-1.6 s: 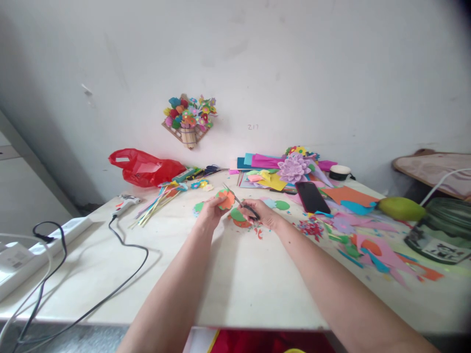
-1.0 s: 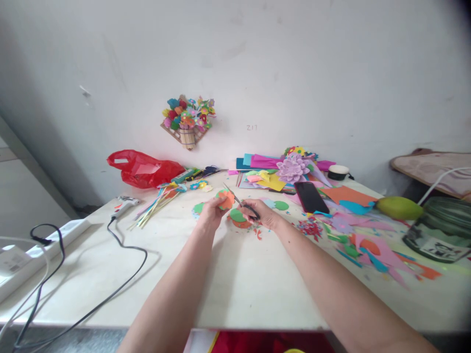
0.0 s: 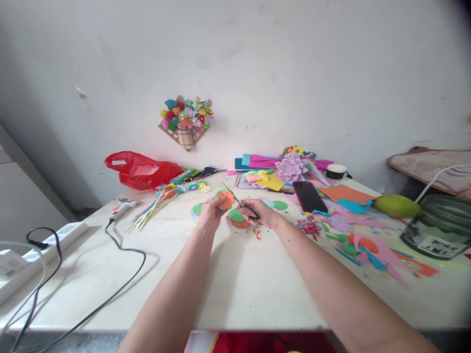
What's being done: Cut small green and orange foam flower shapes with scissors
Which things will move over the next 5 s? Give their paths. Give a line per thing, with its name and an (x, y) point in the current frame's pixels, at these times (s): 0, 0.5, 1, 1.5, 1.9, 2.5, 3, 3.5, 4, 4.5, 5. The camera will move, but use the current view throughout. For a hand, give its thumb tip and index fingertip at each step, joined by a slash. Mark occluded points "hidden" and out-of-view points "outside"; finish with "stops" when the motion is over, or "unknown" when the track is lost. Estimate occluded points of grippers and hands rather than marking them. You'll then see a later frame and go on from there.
black-handled scissors: (241, 204) (241, 203) (239, 203) (239, 204) (239, 203) (239, 205) (248, 197) (252, 195) (251, 195) (240, 202) (238, 204)
orange and green foam flower piece: (225, 200) (228, 198) (228, 198) (227, 199) (226, 199) (225, 199) (228, 201) (236, 207) (233, 204) (224, 198) (224, 198)
left hand: (226, 198)/(222, 196) (227, 197)/(224, 197) (227, 198)/(223, 200) (226, 198)/(222, 201) (226, 197)/(222, 200) (225, 198)/(222, 198) (228, 199)/(225, 199) (236, 205)/(232, 206) (236, 204)/(234, 203) (226, 198)/(223, 198) (227, 198)/(223, 199)
right hand: (238, 210)/(238, 211) (236, 207)/(240, 210) (233, 204)/(237, 210) (231, 207)/(237, 209) (231, 209)/(238, 210) (230, 209)/(236, 210) (239, 199)/(242, 200) (242, 199)/(246, 193) (241, 200)/(245, 195) (232, 204)/(235, 207) (230, 205)/(234, 210)

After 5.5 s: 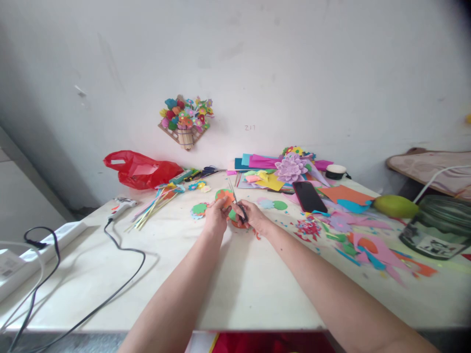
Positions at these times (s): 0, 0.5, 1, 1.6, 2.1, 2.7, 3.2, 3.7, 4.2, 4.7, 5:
black-handled scissors: (238, 204) (238, 203) (238, 203) (238, 203) (238, 204) (237, 203) (237, 203) (238, 204) (248, 196) stops
orange and green foam flower piece: (224, 198) (224, 198) (224, 198) (225, 198) (225, 198) (224, 198) (224, 198) (224, 199) (230, 203) stops
left hand: (227, 198)/(224, 199) (227, 198)/(223, 198) (227, 198)/(223, 199) (227, 199)/(224, 199) (227, 199)/(224, 198) (227, 199)/(224, 198) (227, 199)/(225, 198) (226, 198)/(222, 198) (232, 203)/(227, 203) (236, 207)/(233, 205) (234, 205)/(231, 204)
right hand: (231, 207)/(234, 210) (231, 205)/(235, 210) (230, 206)/(234, 211) (230, 206)/(233, 211) (230, 207)/(234, 211) (229, 208)/(233, 210) (229, 208)/(233, 211) (230, 209)/(235, 211) (238, 202)/(243, 198) stops

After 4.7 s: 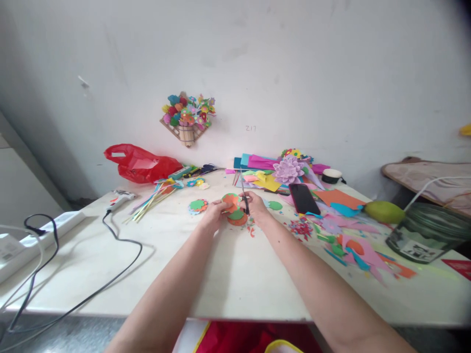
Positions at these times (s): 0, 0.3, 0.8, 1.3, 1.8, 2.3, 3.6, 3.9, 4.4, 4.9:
black-handled scissors: (244, 196) (244, 196) (235, 203) (232, 205) stops
orange and green foam flower piece: (230, 202) (229, 201) (218, 195) stops
left hand: (232, 205)/(230, 203) (230, 203)/(228, 202) (220, 198)/(217, 197) stops
right hand: (236, 203)/(240, 197) (233, 201)/(239, 197) (228, 204)/(231, 210) (225, 208)/(228, 213) (224, 207)/(229, 213) (225, 207)/(229, 212) (224, 207)/(228, 212) (224, 207)/(229, 212) (224, 209)/(230, 213) (225, 212)/(232, 215)

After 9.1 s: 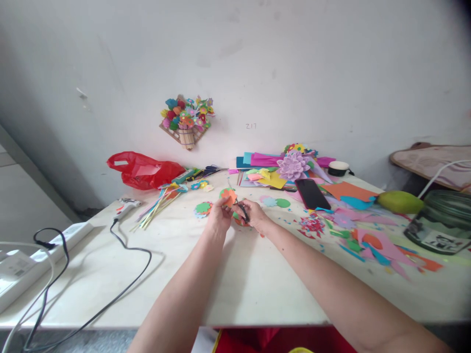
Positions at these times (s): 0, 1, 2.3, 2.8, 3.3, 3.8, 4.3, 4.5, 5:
orange and green foam flower piece: (228, 197) (226, 196) (221, 195) stops
left hand: (229, 199)/(227, 196) (226, 199)/(226, 195) (223, 199)/(220, 196) stops

